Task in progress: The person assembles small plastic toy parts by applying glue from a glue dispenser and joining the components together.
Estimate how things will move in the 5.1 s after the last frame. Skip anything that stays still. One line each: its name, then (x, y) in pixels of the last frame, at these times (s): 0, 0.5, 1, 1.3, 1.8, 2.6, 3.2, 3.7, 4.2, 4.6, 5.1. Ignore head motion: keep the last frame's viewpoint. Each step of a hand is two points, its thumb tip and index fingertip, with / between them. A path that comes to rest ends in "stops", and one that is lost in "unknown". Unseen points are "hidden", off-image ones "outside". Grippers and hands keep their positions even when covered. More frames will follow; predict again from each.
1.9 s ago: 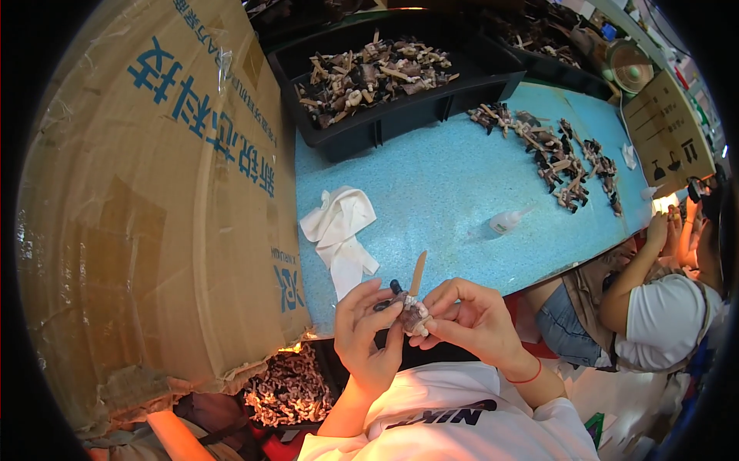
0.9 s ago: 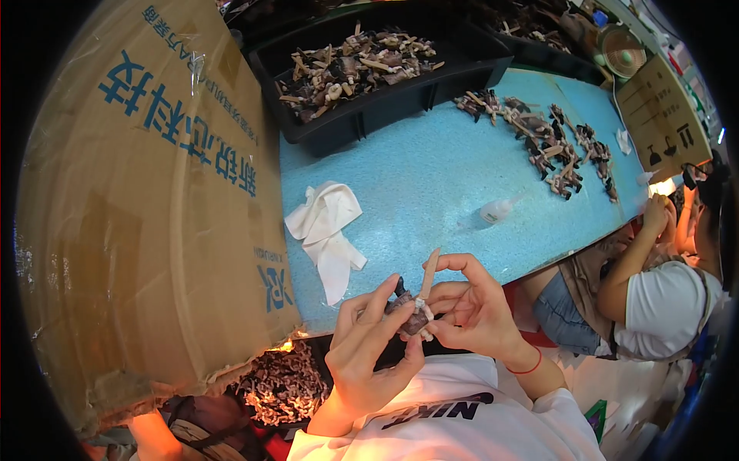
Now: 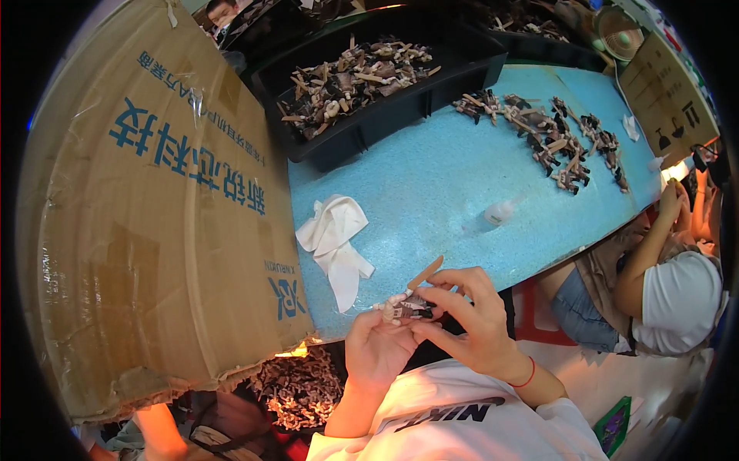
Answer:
toy figure with tan sword: (409, 309) (413, 316) (415, 316) (421, 320) (425, 324) (439, 329) (432, 324) (445, 318) (446, 316) (446, 321) (450, 332)
left hand: (368, 316)/(402, 299) (370, 315)/(398, 317) (382, 327)/(423, 297) (425, 344)/(406, 292) (439, 344)/(408, 296) (449, 349)/(436, 309) (443, 342)/(424, 303) (448, 334)/(431, 292) (446, 335)/(431, 293) (447, 335)/(431, 292) (456, 356)/(439, 307)
right hand: (422, 325)/(428, 292) (430, 332)/(433, 304) (431, 327)/(435, 302) (439, 340)/(447, 288) (435, 347)/(441, 272) (449, 341)/(474, 246) (445, 344)/(476, 251) (458, 340)/(492, 252) (459, 335)/(489, 255) (457, 338)/(486, 256) (453, 352)/(498, 271)

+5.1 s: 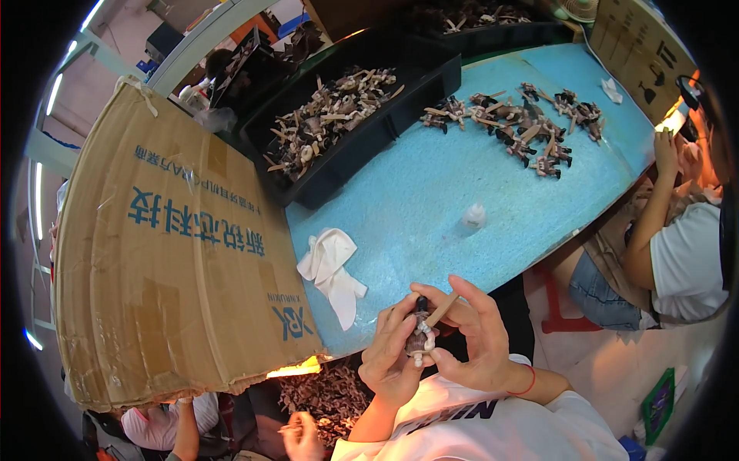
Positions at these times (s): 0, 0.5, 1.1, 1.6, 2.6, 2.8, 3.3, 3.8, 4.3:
toy figure with tan sword: (420, 337) (407, 330) (408, 319) (420, 331) hidden hidden hidden hidden hidden
left hand: (435, 359)/(408, 315) (384, 354)/(413, 299) (369, 315)/(397, 311) (388, 351)/(430, 306) (365, 250)/(379, 235) (399, 413)/(393, 387) (250, 317)/(252, 317) (236, 290)/(235, 293) (246, 337)/(242, 339)
right hand: (428, 356)/(452, 276) (429, 352)/(442, 286) (422, 341)/(426, 298) (435, 334)/(435, 298) (452, 319)/(445, 290) (447, 317)/(436, 297) (432, 321)/(419, 314) (445, 313)/(434, 307) (441, 320)/(436, 313)

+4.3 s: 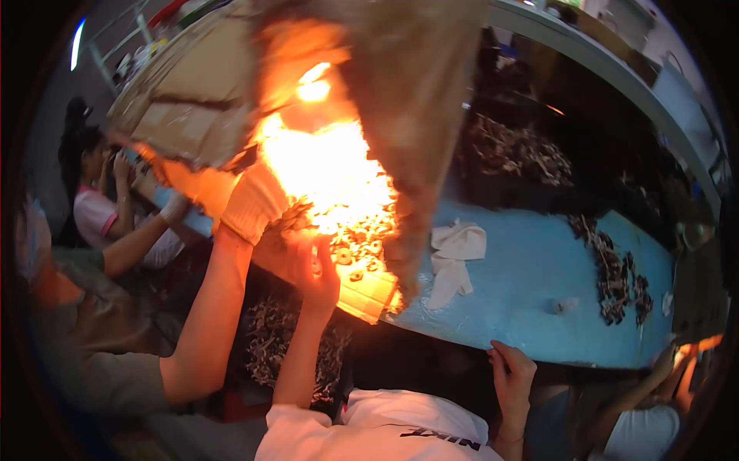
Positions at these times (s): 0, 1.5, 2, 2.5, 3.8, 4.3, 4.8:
toy figure with tan sword: hidden (532, 349) (498, 338) (493, 333) (488, 337) (484, 339) (482, 341)
white plastic glue bottle: (563, 305) (563, 305) (557, 303) (560, 376) (550, 388) stops
left hand: (325, 242)/(322, 241) (526, 358)/(530, 342) (497, 343)/(501, 338) (486, 340)/(495, 319) (482, 344)/(489, 322) stops
right hand: (493, 355)/(495, 346) (531, 363)/(556, 350) (546, 312)/(559, 302) (539, 385)/(554, 369) (521, 400)/(543, 386) (525, 393)/(550, 379) (519, 395)/(546, 381)

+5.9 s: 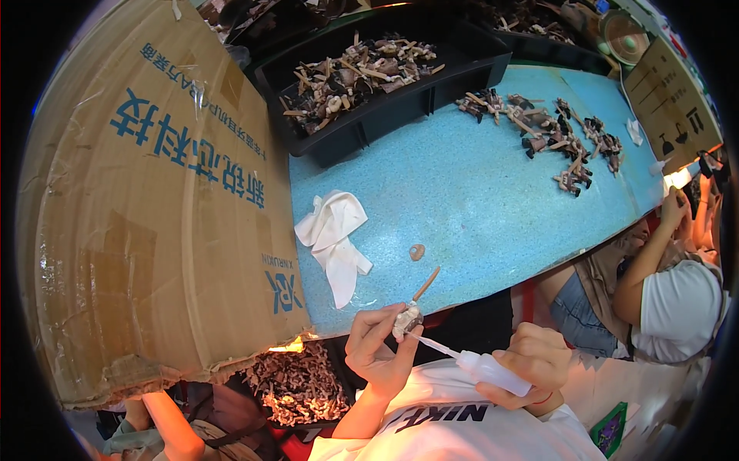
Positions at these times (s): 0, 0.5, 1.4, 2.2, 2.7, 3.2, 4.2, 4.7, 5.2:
toy figure with tan sword: (408, 322) (406, 320) (372, 310) (387, 312) (386, 309) (390, 314) (398, 314) (410, 314) (407, 308)
white plastic glue bottle: (494, 373) (501, 363) (487, 210) stops
small tan ring-shaped toy part: (417, 251) (417, 251) (417, 251) (437, 284) (416, 316) (397, 320) hidden hidden hidden
left hand: (418, 329)/(399, 312) (415, 328)/(397, 311) (382, 314)/(361, 298) (394, 318)/(374, 301) (394, 316)/(375, 296) (384, 322)/(372, 305) (396, 336)/(386, 300) (408, 336)/(404, 299) (397, 329)/(400, 293)
right hand: (471, 388)/(492, 359) (475, 372)/(500, 347) (494, 224)/(502, 210) (446, 284)/(436, 273) (427, 317)/(420, 298) (405, 320)/(410, 299) (414, 323)/(411, 297) (416, 331)/(405, 274) (415, 318)/(405, 254)

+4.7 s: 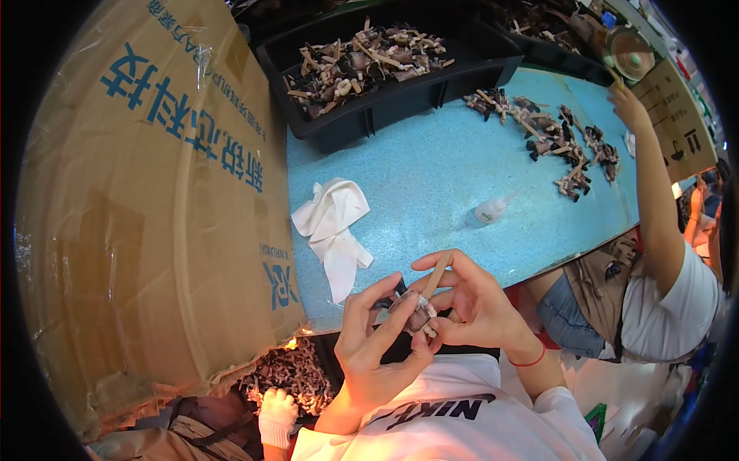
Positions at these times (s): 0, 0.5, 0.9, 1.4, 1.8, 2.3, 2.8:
toy figure with tan sword: (419, 312) (415, 305) (403, 295) (407, 308) (418, 316) (424, 325) (432, 322)
left hand: (414, 334)/(414, 297) (402, 326)/(409, 289) (380, 304)/(403, 280) (366, 317)/(402, 304) (403, 338)/(420, 290) (429, 343)/(421, 300) (437, 341)/(432, 301)
right hand: (426, 330)/(415, 270) (425, 317)/(414, 249) (428, 318)/(425, 267) (419, 325)/(427, 290) (436, 335)/(447, 296) (436, 346)/(432, 281) (443, 335)/(445, 263)

